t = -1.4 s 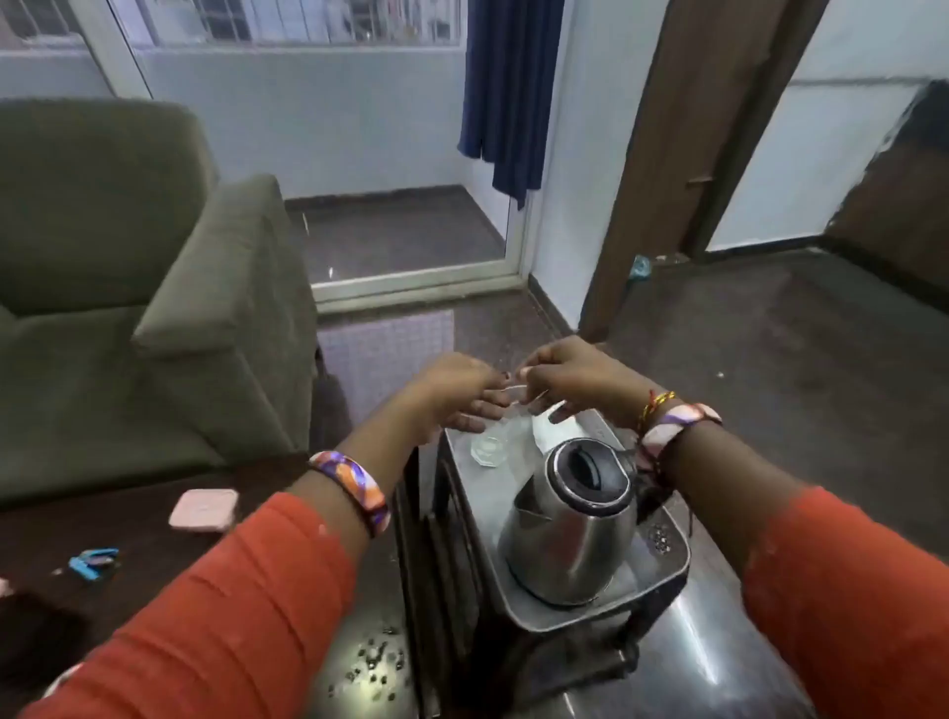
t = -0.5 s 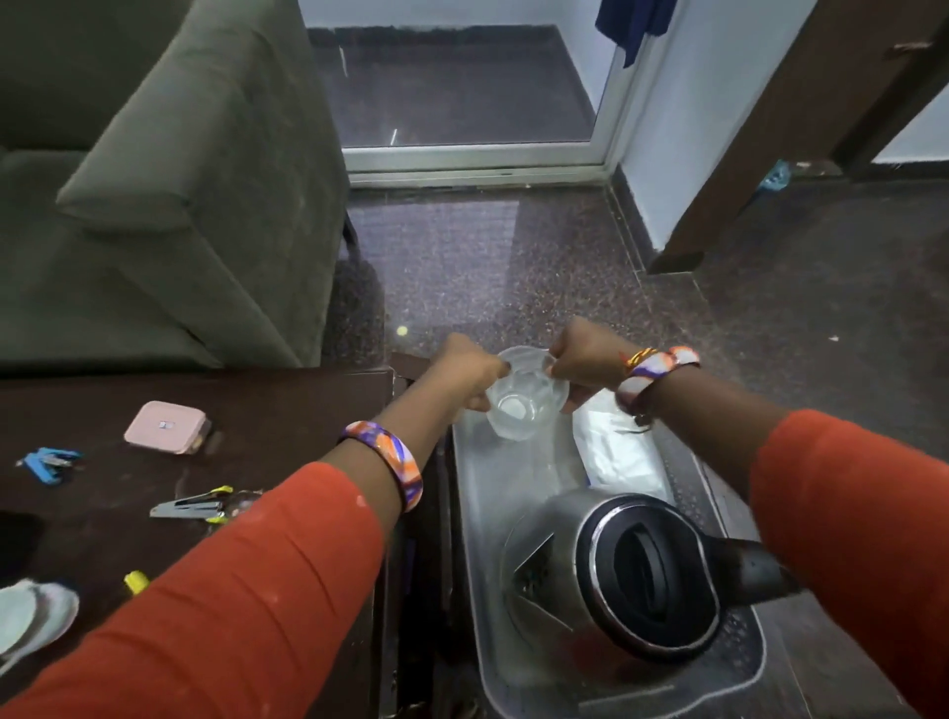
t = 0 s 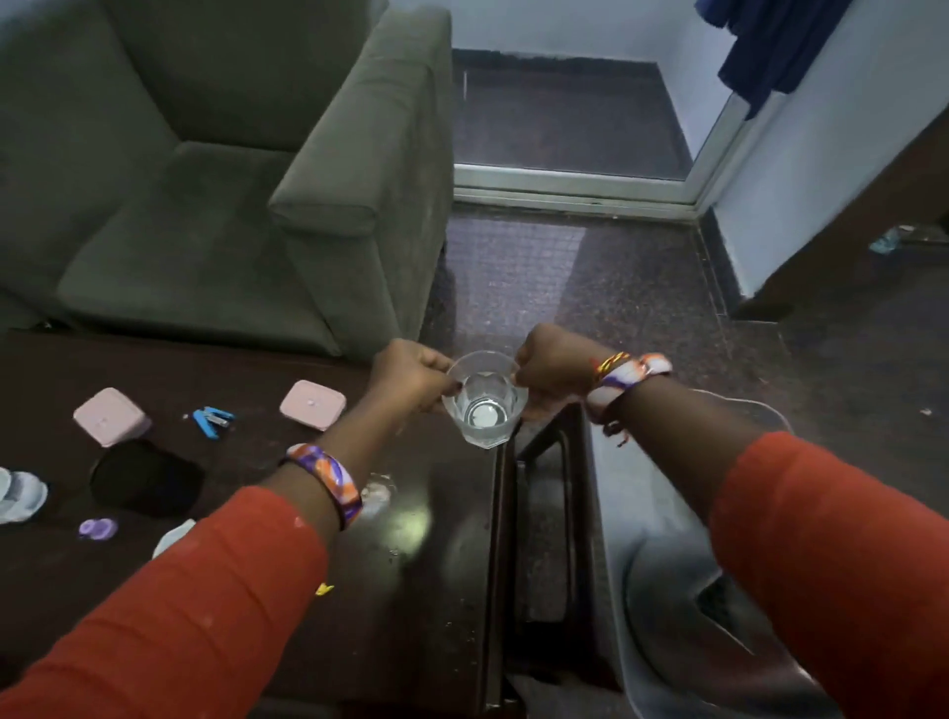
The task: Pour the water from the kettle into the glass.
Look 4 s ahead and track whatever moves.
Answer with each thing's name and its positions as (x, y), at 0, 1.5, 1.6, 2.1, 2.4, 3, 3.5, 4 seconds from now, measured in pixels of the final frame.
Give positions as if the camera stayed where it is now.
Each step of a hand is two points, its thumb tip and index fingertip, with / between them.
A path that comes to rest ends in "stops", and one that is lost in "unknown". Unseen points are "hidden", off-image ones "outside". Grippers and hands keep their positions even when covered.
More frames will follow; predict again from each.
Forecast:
clear drinking glass: (485, 399) (383, 458) stops
steel electric kettle: (712, 630) (712, 630) (712, 630) (749, 624) (741, 614) (741, 610) (556, 480) (458, 498)
left hand: (456, 388)/(455, 379) (574, 423)/(598, 409) (685, 445)/(713, 432) (868, 531)/(865, 517) (805, 537)/(806, 524) (724, 477)/(731, 467) (377, 382)/(389, 368) (363, 496)/(333, 437)
right hand: (525, 386)/(523, 395) (592, 432)/(576, 427) (707, 458)/(686, 447) outside/(905, 597) (904, 696)/(897, 630) (849, 646)/(866, 609) (617, 481)/(669, 462) (429, 462)/(491, 465)

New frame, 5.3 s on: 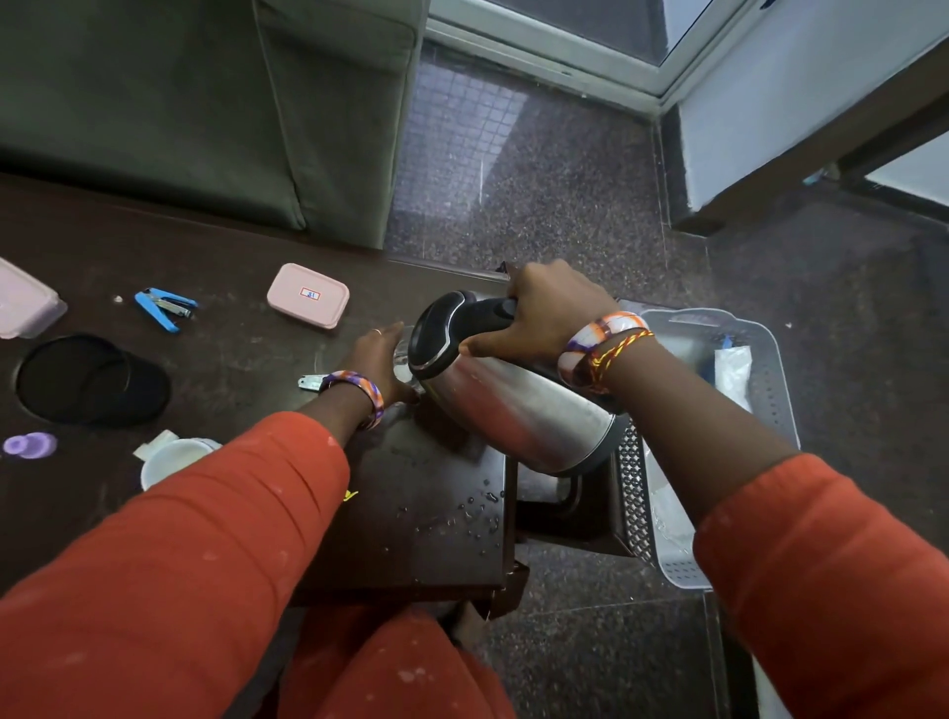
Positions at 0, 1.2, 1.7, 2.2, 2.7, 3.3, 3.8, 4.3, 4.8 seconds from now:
steel electric kettle: (512, 388) (531, 390) (534, 389) (531, 388) (530, 386) (530, 386) (525, 393) (575, 417) (814, 457)
left hand: (426, 398)/(407, 336) (422, 399)/(393, 323) (422, 399)/(393, 324) (423, 399)/(395, 323) (424, 399)/(395, 324) (423, 401)/(395, 324) (422, 388)/(378, 307) (524, 332)/(542, 344) (899, 391)/(913, 432)
right hand: (457, 344)/(526, 326) (469, 339)/(533, 314) (469, 334)/(538, 309) (463, 334)/(527, 305) (460, 332)/(524, 301) (458, 335)/(519, 304) (507, 345)/(592, 339) (693, 440)/(731, 470) outside

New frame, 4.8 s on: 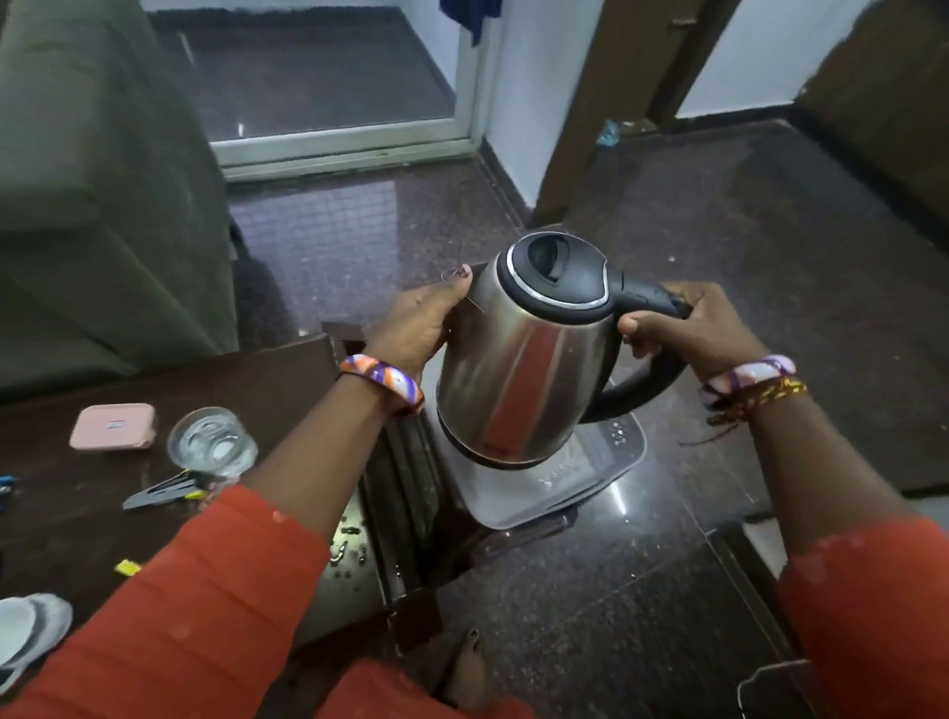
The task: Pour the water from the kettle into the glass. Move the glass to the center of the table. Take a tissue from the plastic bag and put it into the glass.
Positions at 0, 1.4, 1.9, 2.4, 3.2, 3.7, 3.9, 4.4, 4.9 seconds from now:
clear drinking glass: (212, 443) (212, 443) (212, 443) (228, 441) outside outside outside outside outside
steel electric kettle: (526, 356) (550, 422) stops
left hand: (468, 273)/(478, 299) (439, 368)/(454, 367) (126, 444)/(136, 433) (174, 440)/(180, 456) outside outside outside outside (284, 376)/(317, 381)
right hand: (613, 327)/(623, 321) (551, 354)/(538, 290) (218, 404)/(229, 386) (234, 435)/(236, 423) (3, 502)/(11, 495) (24, 528)/(24, 513) (28, 531)/(35, 511) outside (315, 359)/(329, 346)

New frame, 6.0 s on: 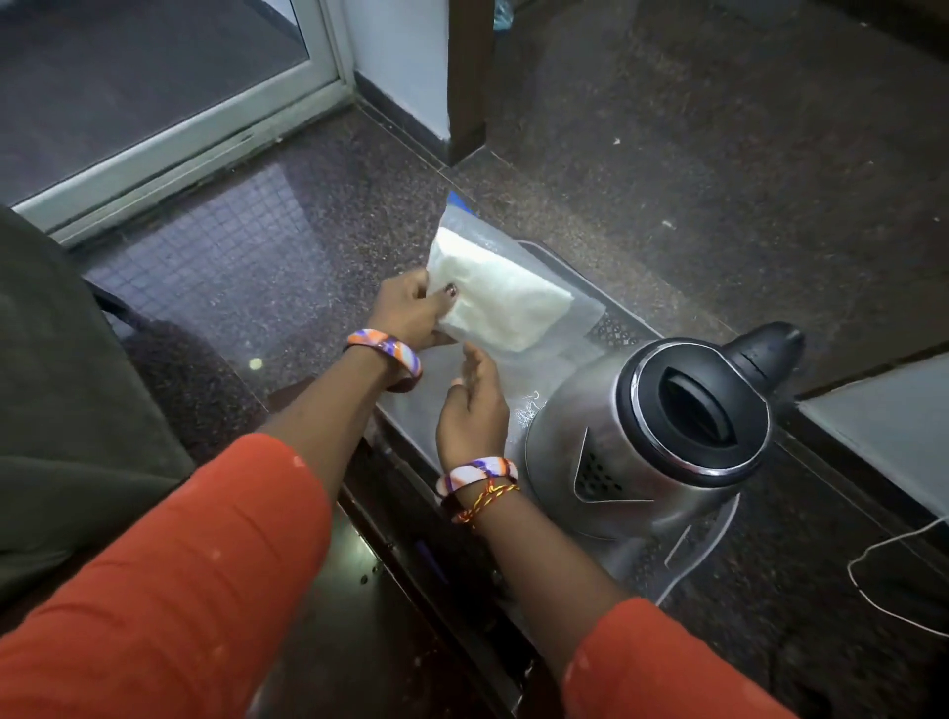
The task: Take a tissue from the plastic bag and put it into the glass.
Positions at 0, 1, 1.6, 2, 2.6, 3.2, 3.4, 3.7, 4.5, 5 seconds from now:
clear zip bag with blue seal: (509, 285) outside hidden hidden hidden hidden hidden hidden hidden outside
white tissue: (500, 292) outside hidden hidden hidden hidden hidden hidden outside outside
left hand: (451, 294)/(456, 296) outside unknown
right hand: (462, 385)/(465, 344) outside unknown

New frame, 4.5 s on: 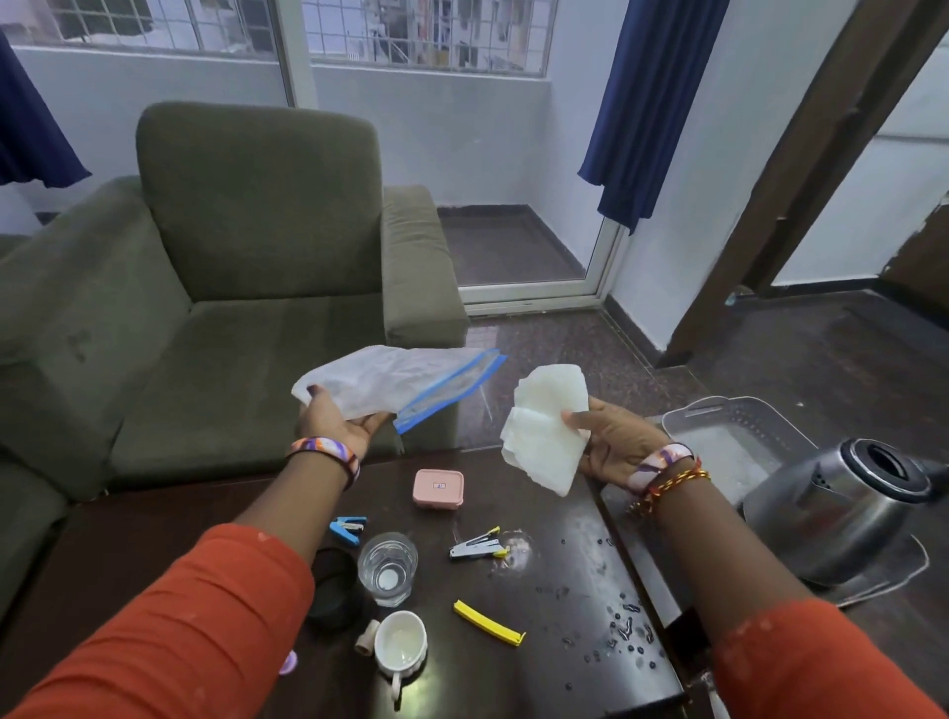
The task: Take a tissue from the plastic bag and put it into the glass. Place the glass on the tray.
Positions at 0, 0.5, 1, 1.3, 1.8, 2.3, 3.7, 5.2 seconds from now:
clear zip bag with blue seal: (397, 383) (226, 504) (189, 554) (186, 553) (198, 554) (263, 545) (570, 525) (591, 603)
white tissue: (546, 426) (412, 514) (318, 546) (324, 565) (319, 580) (326, 568) stops
left hand: (320, 380)/(336, 383) (135, 551)/(163, 539) (94, 610)/(128, 604) (87, 611)/(126, 602) (109, 605)/(144, 598) (175, 596)/(217, 572) (543, 516)/(511, 500) (500, 578)/(502, 566)
right hand: (556, 420)/(542, 394) (410, 516)/(413, 503) (316, 559)/(322, 540) (326, 555)/(326, 544) (337, 557)/(332, 556) (303, 546)/(335, 479) (625, 513)/(625, 508) (529, 610)/(516, 594)

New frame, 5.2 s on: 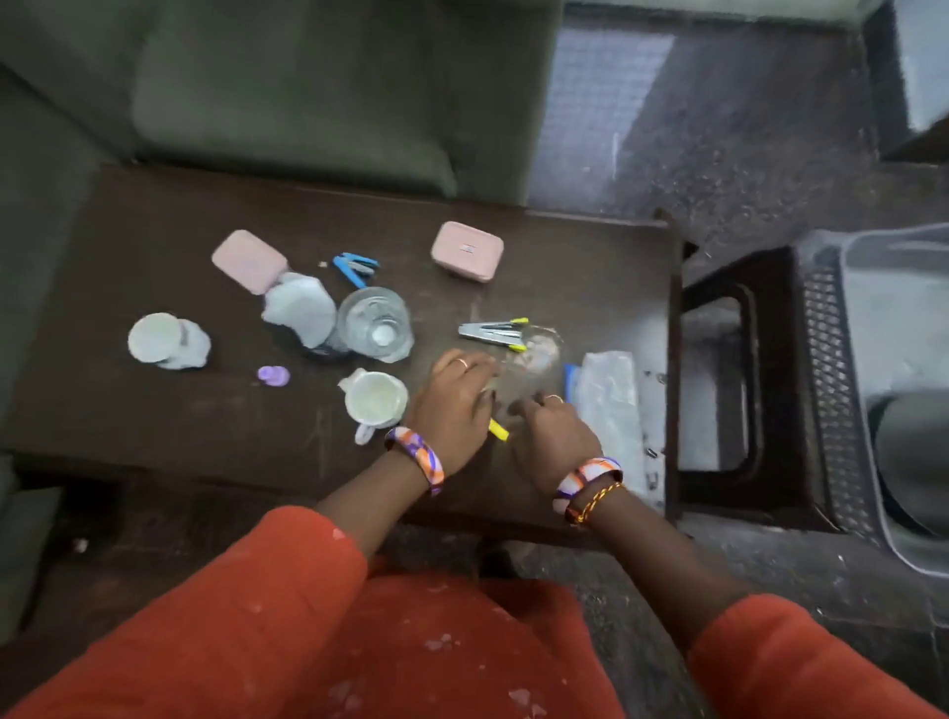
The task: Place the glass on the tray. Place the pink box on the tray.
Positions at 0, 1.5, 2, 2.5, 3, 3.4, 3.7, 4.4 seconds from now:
white cup: (166, 341) (689, 304) (945, 285) (905, 297) (941, 269) hidden hidden hidden
white cup: (375, 400) (793, 348) (910, 305) (853, 301) (884, 315) (884, 315) hidden hidden
pink lidded box: (467, 251) (467, 251) (467, 251) (467, 251) (467, 251) (467, 251) (458, 248) (256, 275)
pink lidded box: (249, 261) (249, 261) (249, 261) (249, 261) (249, 261) (249, 261) (249, 261) (231, 245)
left hand: (483, 389)/(496, 374) (657, 330)/(705, 279) (929, 308)/outside (878, 319)/(915, 261) (718, 272)/(716, 241) (455, 298)/(454, 283) (302, 241)/(294, 224) (223, 236)/(237, 268)
right hand: (513, 430)/(509, 405) (791, 315)/(830, 286) outside (916, 267)/(947, 275) (862, 215)/(877, 193) (494, 288)/(502, 234) (462, 286)/(479, 215) (216, 269)/(266, 235)

